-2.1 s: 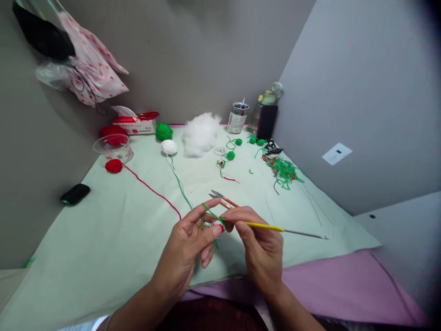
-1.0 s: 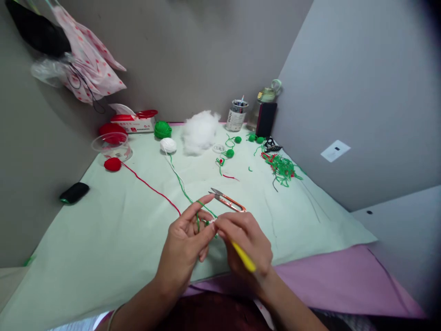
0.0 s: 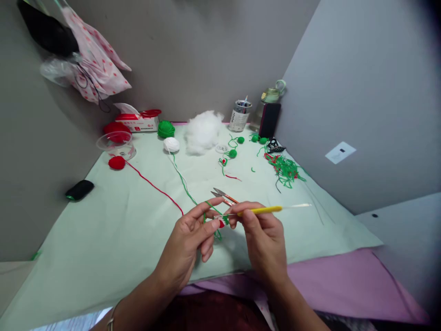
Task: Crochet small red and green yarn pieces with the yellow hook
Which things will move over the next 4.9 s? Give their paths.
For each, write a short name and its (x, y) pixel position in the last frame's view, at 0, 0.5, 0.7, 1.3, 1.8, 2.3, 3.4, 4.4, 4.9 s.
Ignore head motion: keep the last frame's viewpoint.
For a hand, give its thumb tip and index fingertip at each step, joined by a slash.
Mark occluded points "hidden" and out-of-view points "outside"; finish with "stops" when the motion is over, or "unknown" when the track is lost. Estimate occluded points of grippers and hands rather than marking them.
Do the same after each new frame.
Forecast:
yellow-handled crochet hook: (266, 210) (238, 251) (266, 225) (261, 251) (271, 219) (268, 209) (273, 233) (264, 243) (266, 208)
small red, white and green crochet piece: (222, 222) (213, 226) (221, 222) (214, 224) (228, 226) (222, 228) (218, 221) (220, 220) (224, 227)
left hand: (228, 218)/(224, 199) (228, 221)/(219, 198) (227, 218)/(222, 202) (227, 225)/(215, 200) (232, 223)/(223, 199) (229, 224)/(218, 198) (227, 217)/(225, 203) (224, 217)/(221, 201) (229, 224)/(222, 198)
right hand: (241, 207)/(230, 211) (226, 228)/(213, 220) (237, 216)/(225, 214) (233, 233)/(218, 225) (243, 216)/(230, 218) (247, 211)/(236, 217) (239, 222)/(228, 220) (237, 226)/(224, 222) (247, 211)/(234, 217)

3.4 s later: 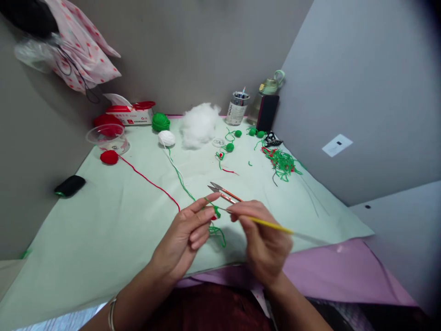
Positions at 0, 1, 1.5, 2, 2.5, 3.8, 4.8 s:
yellow-handled crochet hook: (272, 225) (262, 235) (265, 200) (266, 239) (255, 242) (267, 203) (272, 208)
small red, white and green crochet piece: (215, 214) (217, 213) (222, 220) (219, 216) (220, 221) (223, 222) (219, 220)
right hand: (237, 214)/(225, 212) (235, 218)/(221, 214) (245, 203)/(232, 209) (235, 219)/(222, 215) (233, 218)/(221, 216) (245, 203)/(235, 207) (247, 208)/(235, 212)

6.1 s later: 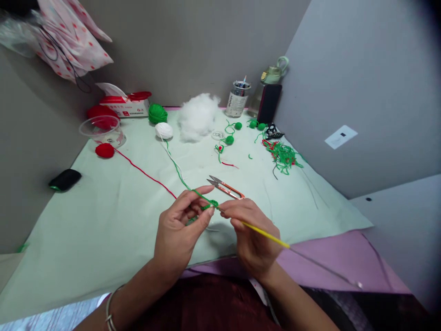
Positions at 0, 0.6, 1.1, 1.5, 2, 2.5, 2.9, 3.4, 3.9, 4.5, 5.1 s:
yellow-handled crochet hook: (270, 236) (269, 197) (266, 238) (268, 210) (259, 205) (257, 239) (247, 261) (269, 212) (266, 207) (275, 204) (278, 216)
small red, white and green crochet piece: (212, 206) (216, 212) (209, 209) (209, 207) (212, 207) (215, 212) (217, 210) (222, 214) (221, 209) (217, 214) (214, 210)
left hand: (218, 207)/(213, 189) (218, 207)/(220, 190) (217, 210)/(213, 191) (214, 208)/(207, 186) (215, 208)/(205, 185) (221, 208)/(219, 190) (226, 213)/(217, 187) (228, 212)/(226, 190) (223, 205)/(220, 187) (220, 208)/(218, 191) (220, 205)/(218, 187)
right hand: (232, 219)/(219, 218) (243, 198)/(231, 203) (230, 220)/(217, 217) (233, 206)/(222, 206) (230, 202)/(222, 204) (223, 216)/(215, 209) (226, 220)/(215, 213) (234, 205)/(224, 207) (240, 202)/(229, 204) (244, 204)/(232, 206) (241, 208)/(229, 209)

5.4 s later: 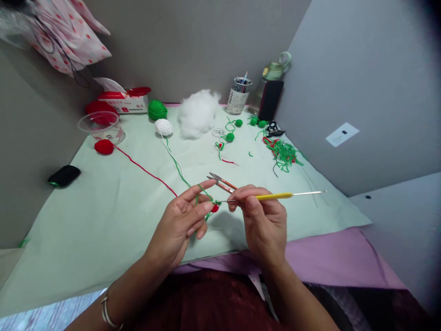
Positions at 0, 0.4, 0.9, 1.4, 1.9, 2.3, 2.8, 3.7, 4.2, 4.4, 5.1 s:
yellow-handled crochet hook: (273, 196) (264, 195) (273, 216) (270, 201) (274, 194) (256, 246) (264, 205) (263, 189) (263, 268) (259, 240) (274, 237)
left hand: (220, 201)/(217, 181) (223, 205)/(218, 181) (221, 207)/(212, 180) (224, 204)/(221, 185) (222, 209)/(216, 182) (224, 212)/(212, 182) (226, 207)/(222, 185) (223, 206)/(222, 188) (223, 209)/(218, 185) (226, 209)/(220, 184) (219, 209)/(217, 190)
right hand: (243, 195)/(234, 198) (237, 193)/(227, 197) (235, 208)/(223, 206) (242, 198)/(230, 201) (250, 197)/(236, 203) (223, 219)/(212, 215) (234, 201)/(223, 204) (246, 191)/(234, 198) (227, 223)/(215, 217) (232, 213)/(219, 208) (232, 219)/(220, 214)

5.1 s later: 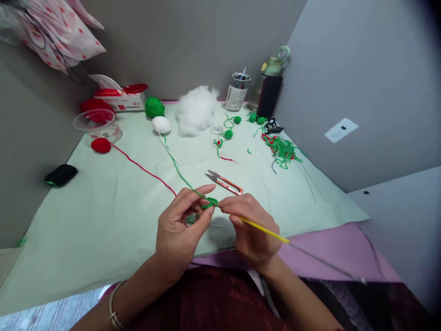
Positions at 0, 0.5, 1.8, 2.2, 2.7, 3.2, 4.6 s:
yellow-handled crochet hook: (271, 234) (280, 211) (263, 187) (252, 224) (253, 213) (264, 215) (270, 195)
small red, white and green crochet piece: (210, 203) (212, 206) (216, 212) (211, 198) (216, 202) stops
left hand: (217, 206)/(215, 188) (219, 203)/(217, 183) (229, 213)/(229, 186) (224, 197)/(220, 177) (225, 195)/(224, 179) (225, 197)/(223, 178) (220, 197)/(216, 177)
right hand: (230, 216)/(217, 211) (246, 204)/(233, 202) (250, 188)/(240, 198) (225, 203)/(215, 198) (222, 199)/(214, 192) (228, 200)/(219, 193) (242, 192)/(230, 192)

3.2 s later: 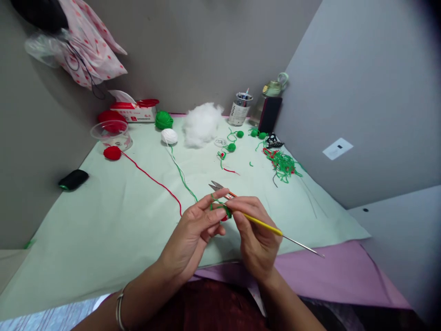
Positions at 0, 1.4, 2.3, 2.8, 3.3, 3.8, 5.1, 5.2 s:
yellow-handled crochet hook: (267, 227) (272, 208) (273, 204) (275, 214) (252, 242) (266, 212) (279, 208) (277, 202)
small red, white and green crochet piece: (225, 212) (222, 212) (221, 213) (221, 215) (223, 223) (220, 214) (214, 215) (215, 213)
left hand: (230, 208)/(229, 190) (226, 207)/(222, 189) (227, 209)/(220, 207) (225, 210)/(220, 208) (228, 210)/(224, 191) (225, 207)/(222, 190) (224, 203)/(224, 191) (222, 203)/(220, 188)
right hand: (233, 211)/(226, 204) (246, 204)/(236, 203) (252, 200)/(239, 204) (246, 208)/(234, 208) (233, 215)/(222, 209) (238, 205)/(226, 206) (244, 202)/(233, 202) (251, 198)/(240, 201)

